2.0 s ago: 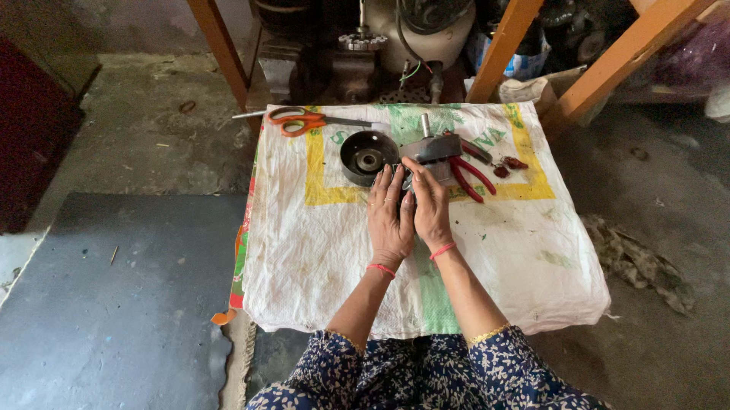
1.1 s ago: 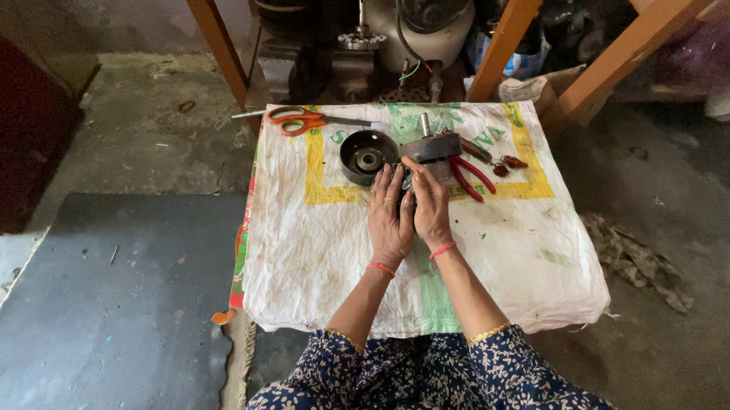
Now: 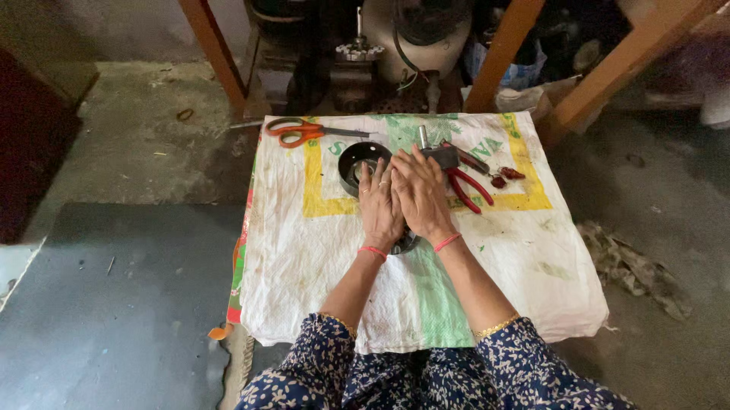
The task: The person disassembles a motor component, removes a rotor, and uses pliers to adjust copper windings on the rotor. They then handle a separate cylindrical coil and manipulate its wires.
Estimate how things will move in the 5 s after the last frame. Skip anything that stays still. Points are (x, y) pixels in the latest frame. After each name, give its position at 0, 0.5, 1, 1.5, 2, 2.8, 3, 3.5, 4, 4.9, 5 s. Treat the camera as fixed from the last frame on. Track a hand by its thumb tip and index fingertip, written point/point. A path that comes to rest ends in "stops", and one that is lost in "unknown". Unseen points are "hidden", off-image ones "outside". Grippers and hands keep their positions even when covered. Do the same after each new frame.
black cup-shaped motor cover: (363, 166) (363, 166) (367, 172) (319, 164) stops
dark rotor housing with shaft: (437, 159) (437, 159) (437, 159) (437, 159) (437, 159) (437, 159) (437, 159) (425, 159) (416, 164) (424, 172) (441, 168)
slotted stator disc with copper windings: (403, 238) (403, 238) (403, 238) (403, 238) (400, 200) (399, 196) (399, 193) (394, 190) (393, 194) (404, 215) (404, 215)
left hand: (395, 182)/(390, 161) (395, 182)/(392, 165) (352, 181)/(329, 174) (313, 181)/(299, 177) (431, 245)/(378, 178) (427, 228)/(376, 180) (427, 230)/(377, 180) (426, 235)/(378, 179) (426, 237)/(378, 181) (360, 196)/(321, 182) (322, 181)/(285, 179)
right hand: (396, 174)/(394, 158) (390, 180)/(394, 162) (395, 186)/(403, 175) (398, 173)/(404, 181) (410, 158)/(394, 172) (428, 198)/(424, 190) (443, 166)/(465, 152) (407, 169)/(444, 145) (404, 173)/(432, 143) (413, 138)/(416, 146) (442, 130)/(440, 137)

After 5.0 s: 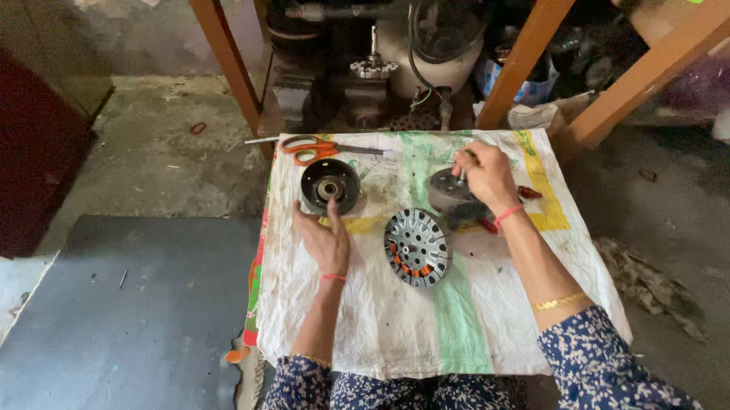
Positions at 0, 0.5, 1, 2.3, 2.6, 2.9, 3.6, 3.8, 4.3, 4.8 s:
black cup-shaped motor cover: (330, 188) (391, 190) (407, 194) stops
dark rotor housing with shaft: (459, 194) (474, 193) (446, 148) (403, 166) (395, 171) (399, 169) (402, 178) (402, 178) (407, 175) (408, 177)
left hand: (335, 204)/(299, 202) (363, 189)/(350, 173) (370, 208)/(369, 202) (370, 207)/(370, 201) (370, 207)/(371, 202) (370, 207)/(369, 202) (374, 208)/(371, 203) (371, 211)/(368, 205) (415, 162)/(396, 150) (408, 165)/(391, 160)
right hand: (458, 154)/(456, 162) (491, 158)/(486, 164) (471, 104)/(464, 111) (415, 138)/(412, 145) (391, 141)/(395, 146) (407, 143)/(407, 144) (448, 175)/(444, 169) (456, 206)/(455, 205) (455, 211)/(456, 213) (442, 191)/(439, 193)

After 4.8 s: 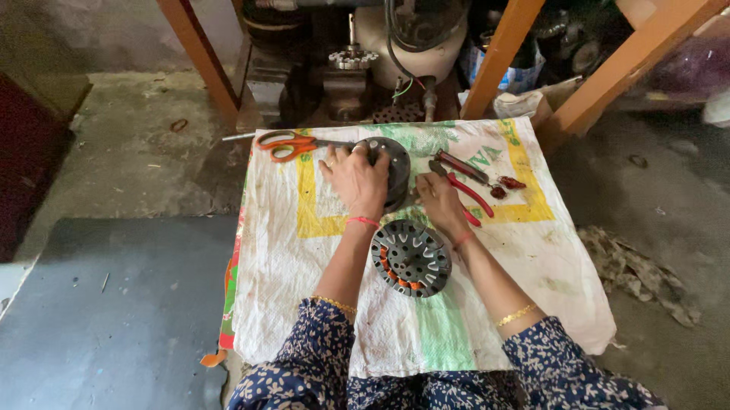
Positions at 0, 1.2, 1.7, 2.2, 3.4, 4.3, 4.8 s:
black cup-shaped motor cover: (390, 196) (410, 160) (407, 168) (401, 183) stops
dark rotor housing with shaft: (383, 169) (375, 165) (374, 174) (365, 189) stops
slotted stator disc with copper windings: (411, 259) (411, 259) (411, 259) (411, 259) (395, 250) (400, 249) (408, 239)
red-handled pliers: (462, 191) (462, 191) (462, 191) (446, 206) (437, 214) stops
left hand: (382, 156)/(365, 151) (357, 164)/(357, 172) (368, 198)/(360, 187) (370, 196)/(362, 193) (361, 266)/(352, 244) (387, 220)/(373, 227) (386, 207)/(373, 198)
right hand: (420, 181)/(418, 184) (413, 168)/(417, 146) (416, 179)/(423, 156) (456, 214)/(458, 188) (408, 268)/(418, 228) (422, 234)/(421, 213) (409, 214)/(397, 211)

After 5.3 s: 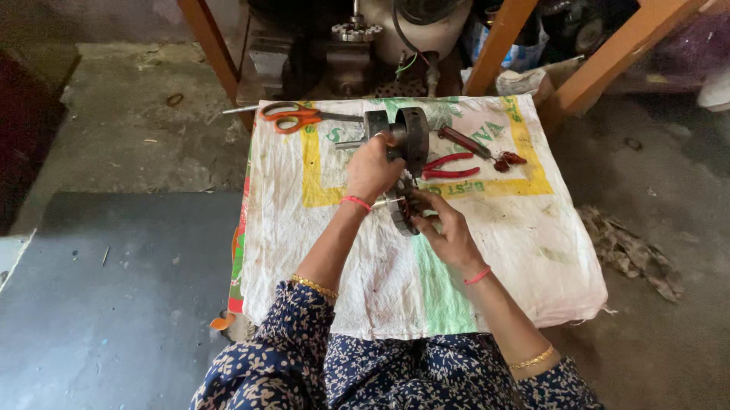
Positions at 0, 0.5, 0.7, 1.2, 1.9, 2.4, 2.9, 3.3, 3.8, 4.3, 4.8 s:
slotted stator disc with copper windings: (405, 207) (398, 202) (399, 203) (396, 203) (394, 200) (395, 197) (396, 198) (390, 196) (396, 187) (398, 194) (403, 201)
left hand: (404, 161)/(395, 140) (382, 220)/(374, 190) (391, 223)/(385, 188) (387, 223)/(385, 189) (387, 220)/(386, 189) (389, 219)/(384, 188) (388, 219)/(383, 187) (387, 215)/(383, 185) (405, 219)/(391, 188) (389, 217)/(384, 184) (407, 235)/(393, 212)
right hand: (412, 219)/(413, 192) (401, 211)/(403, 193) (399, 205)/(398, 193) (404, 192)/(404, 190) (402, 197)/(399, 178) (402, 192)/(409, 187) (401, 187)/(409, 183) (404, 190)/(404, 189) (374, 211)/(379, 210) (412, 221)/(416, 229) (425, 188)/(433, 191)

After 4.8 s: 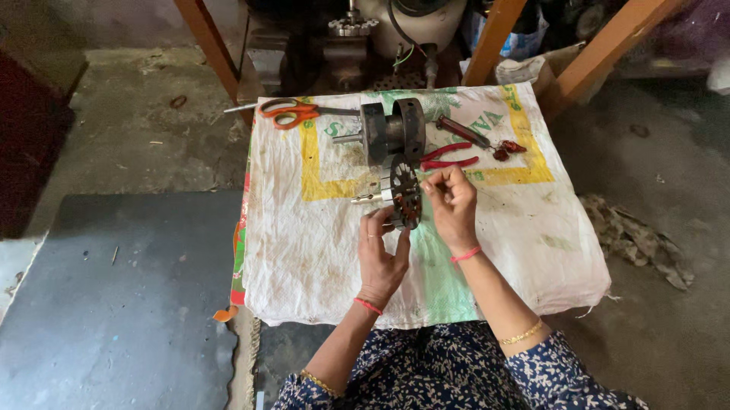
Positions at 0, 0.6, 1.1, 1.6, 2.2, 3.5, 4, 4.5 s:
left hand: (406, 229)/(391, 207) (390, 204)/(387, 206) (385, 213)/(383, 217) (401, 218)/(398, 219) (383, 189)/(376, 194) (437, 218)/(429, 242) (445, 232)/(387, 177) (424, 220)/(394, 178)
right hand: (425, 183)/(433, 185) (423, 183)/(426, 178) (424, 182)/(427, 181) (422, 184)/(425, 181) (424, 186)/(426, 181) (420, 159)/(418, 160) (413, 161)/(428, 169) (412, 220)/(434, 206)

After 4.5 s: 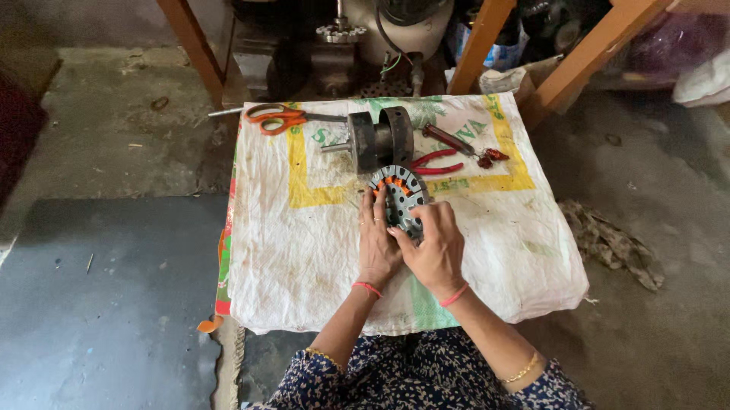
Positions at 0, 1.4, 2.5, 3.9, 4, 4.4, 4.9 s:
red and grey utility knife: (448, 140) (448, 140) (448, 140) (399, 192) (406, 191) (394, 194) (381, 186)
left hand: (410, 228)/(380, 187) (429, 238)/(377, 189) (419, 237)/(375, 190) (391, 191)/(387, 187) (381, 194)/(381, 194) (368, 209)/(377, 203) (355, 207)/(363, 200)
right hand: (397, 228)/(418, 215) (451, 146)/(452, 150) (478, 132)/(481, 140) (405, 197)/(397, 175) (416, 189)/(415, 158) (438, 181)/(443, 183) (422, 153)/(431, 155)

